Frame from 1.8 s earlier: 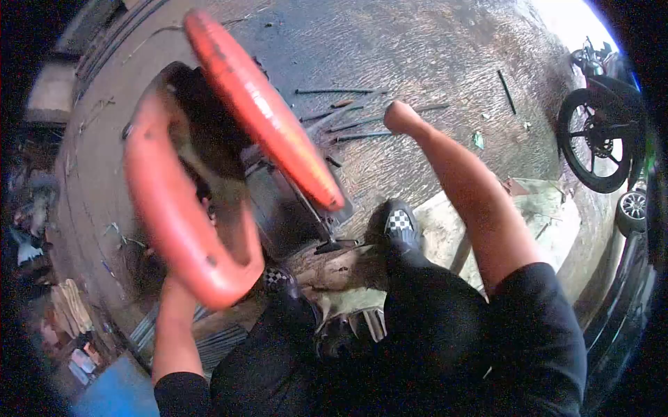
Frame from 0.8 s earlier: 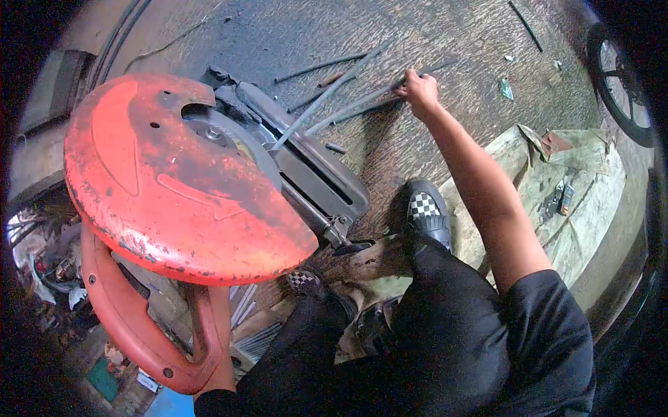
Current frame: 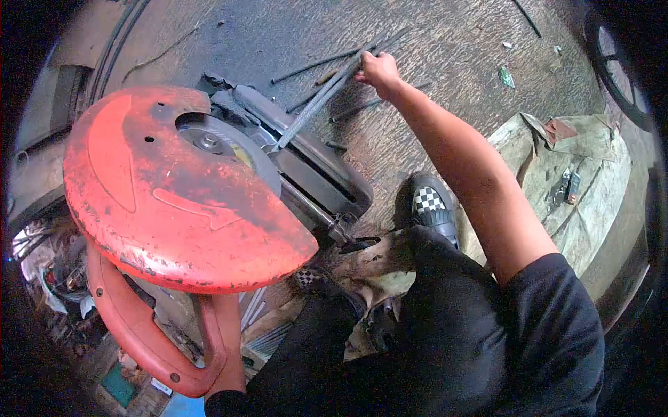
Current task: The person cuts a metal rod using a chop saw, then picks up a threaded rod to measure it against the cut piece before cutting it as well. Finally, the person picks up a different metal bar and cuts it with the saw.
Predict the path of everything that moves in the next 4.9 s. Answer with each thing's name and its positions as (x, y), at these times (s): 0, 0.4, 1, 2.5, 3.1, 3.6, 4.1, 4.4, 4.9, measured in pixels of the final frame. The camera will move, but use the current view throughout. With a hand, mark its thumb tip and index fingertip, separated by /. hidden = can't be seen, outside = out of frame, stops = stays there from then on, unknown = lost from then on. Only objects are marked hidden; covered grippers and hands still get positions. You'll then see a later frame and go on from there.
left hand: (200, 212)/(205, 210) (210, 209)/(213, 208) (212, 220)/(215, 218) (251, 220)/(251, 219) (270, 224)/(268, 223) (275, 239)/(271, 239) (294, 253)/(288, 253) (306, 262)/(297, 250) (182, 370)/(173, 354)
right hand: (361, 55)/(364, 61) (356, 56)/(359, 59) (355, 48)/(364, 50) (342, 68)/(342, 61) (344, 68)/(338, 59) (346, 56)/(342, 51) (351, 49)/(353, 52) stops

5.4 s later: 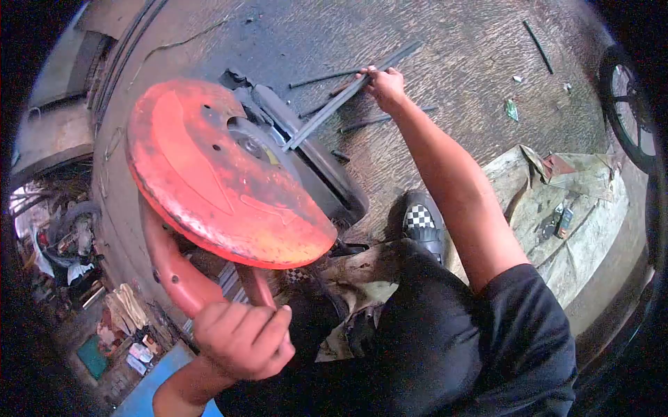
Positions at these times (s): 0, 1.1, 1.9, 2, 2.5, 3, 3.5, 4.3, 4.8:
red chop saw: (228, 190) (238, 189) (239, 190) (240, 190) (246, 188) (249, 188) (255, 187) stops
left hand: (280, 333)/(281, 315) (303, 323)/(304, 310) unknown

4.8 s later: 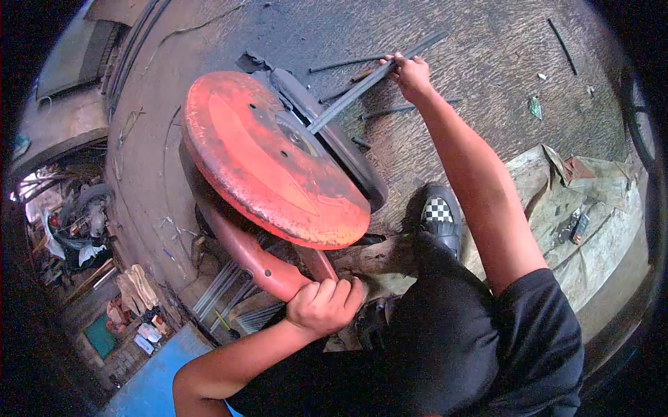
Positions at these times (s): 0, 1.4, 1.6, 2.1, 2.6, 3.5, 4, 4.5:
red chop saw: (273, 172) (279, 168) (278, 170) (270, 177) (260, 208) (254, 240) stops
dark threaded rod: (377, 78) (384, 76) (380, 78) (386, 84) (432, 88) stops
right hand: (397, 53)/(397, 55) (395, 55)/(398, 56) (395, 54)/(397, 55) (415, 61)/(412, 58) (440, 199)/(445, 184) (359, 231)/(357, 233) (368, 216)/(369, 211) (355, 249)/(359, 240)

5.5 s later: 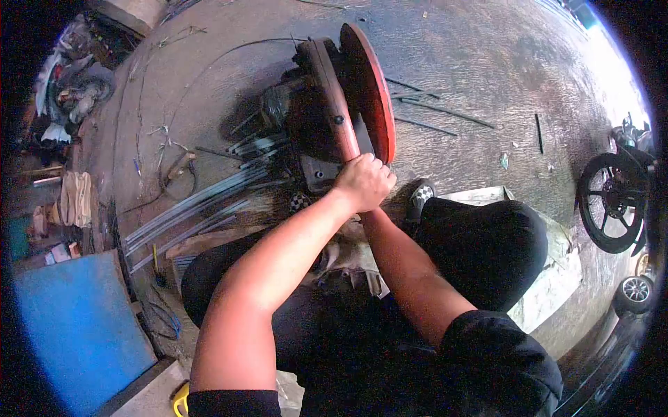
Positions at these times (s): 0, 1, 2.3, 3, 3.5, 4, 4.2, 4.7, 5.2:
red chop saw: (339, 108) (330, 101) (339, 78) (328, 77) (331, 81) (334, 82) (334, 82) (334, 93) (338, 95)
left hand: (385, 186)/(381, 183) (385, 175)/(375, 171) (353, 71)/(351, 81) (340, 63)/(309, 51) (340, 69)/(319, 62) (349, 108)/(325, 88) (352, 117)/(322, 92) (356, 135)/(326, 111) (361, 143)/(328, 120)
right hand: (348, 176)/(351, 172) (350, 182)/(351, 181) (357, 181)/(354, 183) (419, 89)/(421, 91) (366, 60)/(379, 44) (372, 90)/(389, 70) (374, 97)/(390, 78) (375, 113)/(390, 95) (377, 121)/(392, 102)

